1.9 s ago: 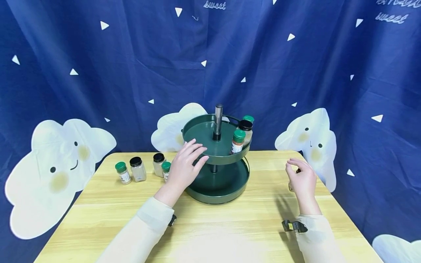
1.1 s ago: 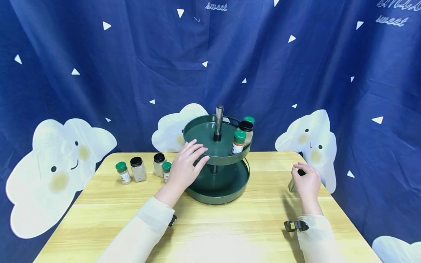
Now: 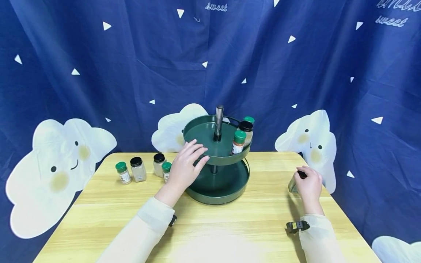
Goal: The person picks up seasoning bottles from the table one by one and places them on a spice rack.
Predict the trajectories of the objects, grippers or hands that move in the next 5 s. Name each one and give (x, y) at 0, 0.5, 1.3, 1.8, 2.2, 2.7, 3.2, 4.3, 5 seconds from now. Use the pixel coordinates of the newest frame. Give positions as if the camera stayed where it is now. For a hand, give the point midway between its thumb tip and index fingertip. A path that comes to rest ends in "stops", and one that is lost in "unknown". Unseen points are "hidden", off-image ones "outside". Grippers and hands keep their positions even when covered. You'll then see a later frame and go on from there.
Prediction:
black-lidded jar of green herbs: (295, 182) (295, 182) (296, 183) (295, 183) (295, 183) (294, 182) (293, 181) (289, 175) (288, 173)
right hand: (298, 171) (298, 171) (298, 172) (298, 173) (298, 172) (297, 171) (296, 170) (292, 164) (293, 161)

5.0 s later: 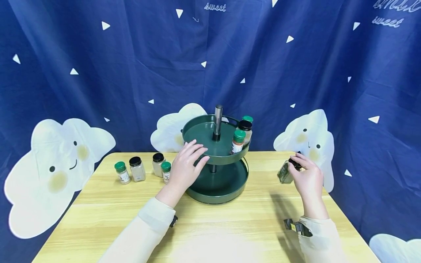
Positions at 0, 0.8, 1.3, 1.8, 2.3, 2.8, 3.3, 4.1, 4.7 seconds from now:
black-lidded jar of green herbs: (287, 172) (285, 169) (285, 166) (282, 163) (279, 159) (275, 155) (270, 149) (262, 141) (256, 138)
right hand: (291, 159) (290, 156) (289, 154) (287, 151) (283, 147) (281, 142) (275, 135) (266, 127) (261, 122)

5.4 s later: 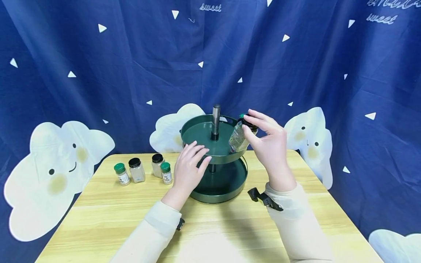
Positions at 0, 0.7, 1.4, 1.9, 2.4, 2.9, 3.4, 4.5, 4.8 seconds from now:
black-lidded jar of green herbs: (241, 137) (231, 139) (227, 141) stops
right hand: (243, 120) (231, 123) (226, 127) (222, 130) (220, 131) (219, 134) (219, 134) (223, 135) (224, 136)

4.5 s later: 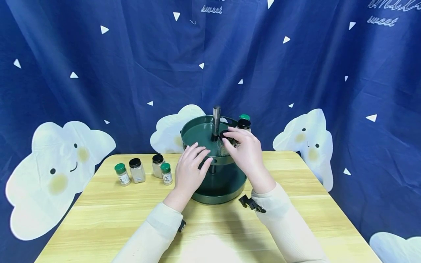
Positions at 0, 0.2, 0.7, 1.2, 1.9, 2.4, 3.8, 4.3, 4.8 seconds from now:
right hand: (222, 136) (224, 137) (228, 142) (232, 147) (234, 153) (235, 160) (233, 176) (231, 181) (230, 185)

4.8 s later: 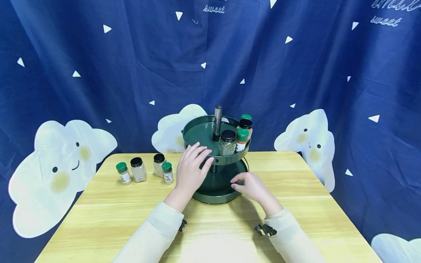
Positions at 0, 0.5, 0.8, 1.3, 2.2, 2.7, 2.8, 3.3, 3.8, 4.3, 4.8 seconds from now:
right hand: (231, 185) (230, 190) (230, 191) (229, 195) stops

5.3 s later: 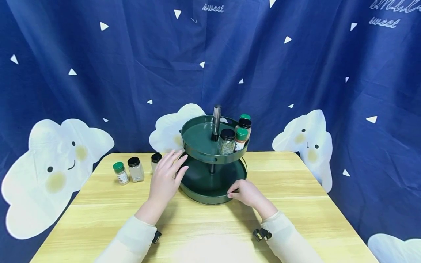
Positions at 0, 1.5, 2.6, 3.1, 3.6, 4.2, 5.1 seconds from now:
small green-capped seasoning bottle: (166, 172) (166, 172) (166, 172) (166, 172) (167, 172) (168, 176) (168, 180)
left hand: (186, 163) (172, 164) (171, 165) (171, 166) (169, 166) (168, 168) (169, 171)

